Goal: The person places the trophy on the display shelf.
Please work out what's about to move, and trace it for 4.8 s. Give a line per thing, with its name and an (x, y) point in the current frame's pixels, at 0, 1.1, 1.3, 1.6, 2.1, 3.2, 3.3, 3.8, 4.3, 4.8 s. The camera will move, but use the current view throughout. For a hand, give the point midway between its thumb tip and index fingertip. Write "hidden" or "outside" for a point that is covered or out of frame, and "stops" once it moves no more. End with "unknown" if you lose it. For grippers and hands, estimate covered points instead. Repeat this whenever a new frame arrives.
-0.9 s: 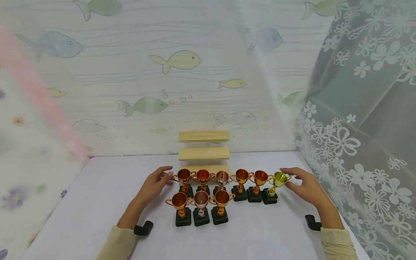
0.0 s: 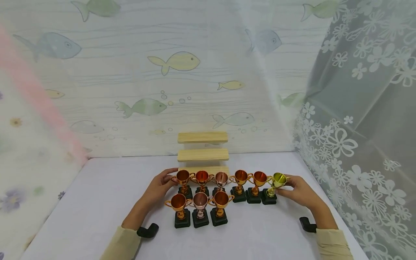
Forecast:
yellow-gold trophy: (274, 188) (282, 174) (280, 163) (276, 152) (258, 131) (199, 122) (196, 122) (186, 123) stops
right hand: (272, 187) (280, 174) (277, 164) (273, 153) (256, 133) (196, 123) (193, 123) (183, 124) (184, 124) (199, 127)

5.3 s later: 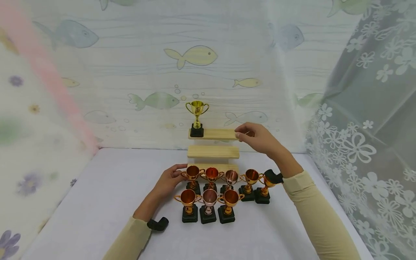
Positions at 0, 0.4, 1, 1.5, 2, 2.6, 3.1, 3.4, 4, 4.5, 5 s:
orange-bronze trophy: (266, 188) (266, 188) (266, 188) (268, 189) (268, 188) (273, 181) (272, 157) (265, 140) (244, 124) (224, 120) (217, 120)
right hand: (234, 134) (258, 146) (268, 175) (264, 186) (264, 187) (270, 181) (269, 158) (261, 142) (241, 126) (222, 122) (215, 121)

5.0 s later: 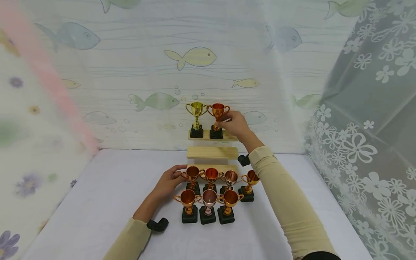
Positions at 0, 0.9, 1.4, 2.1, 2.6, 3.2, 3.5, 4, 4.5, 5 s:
orange-bronze trophy: (250, 186) (250, 186) (250, 186) (250, 186) (250, 186) (251, 186) (251, 186) (251, 184) (254, 173) (253, 150)
right hand: (214, 122) (222, 124) (238, 132) (261, 161) (259, 176) (247, 185) (247, 186) (247, 184) (251, 173) (250, 152)

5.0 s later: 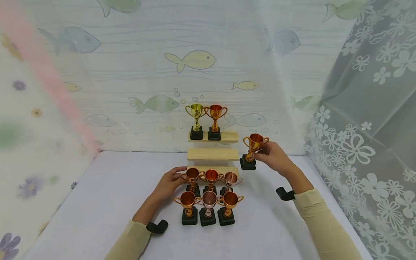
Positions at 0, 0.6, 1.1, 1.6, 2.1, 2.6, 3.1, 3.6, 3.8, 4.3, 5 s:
orange-bronze trophy: (252, 152) (243, 129) (236, 125) (233, 123) stops
right hand: (249, 154) (240, 131) (234, 126) (230, 124) (233, 126) (242, 140) (239, 171) (233, 186) (231, 188) stops

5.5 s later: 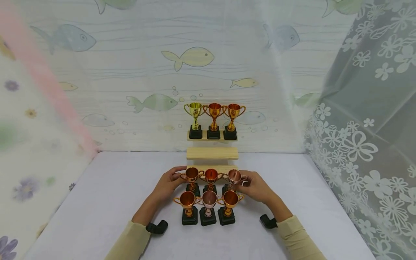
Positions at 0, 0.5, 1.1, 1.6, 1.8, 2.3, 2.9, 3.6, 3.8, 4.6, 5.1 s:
rose-gold trophy: (232, 183) (236, 171) (223, 147) (207, 139) (202, 138) (197, 140) stops
right hand: (231, 185) (235, 174) (221, 150) (205, 140) (201, 139) (195, 141) (194, 141) (199, 141) (208, 145) (234, 172) (232, 198)

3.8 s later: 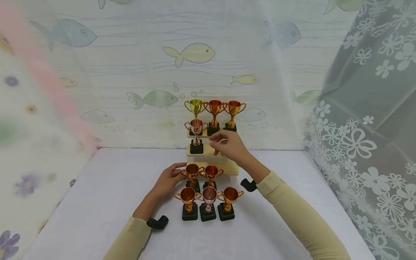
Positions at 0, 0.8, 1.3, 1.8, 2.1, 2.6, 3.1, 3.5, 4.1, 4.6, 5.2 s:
orange-bronze trophy: (229, 203) (229, 203) (229, 203) (229, 203) (228, 203) (231, 201) (238, 190) (240, 172) (229, 145) (219, 141) (216, 138)
right hand: (208, 142) (234, 169) (232, 194) (228, 202) (226, 203) (228, 201) (235, 187) (237, 171) (227, 147) (217, 142) (214, 139)

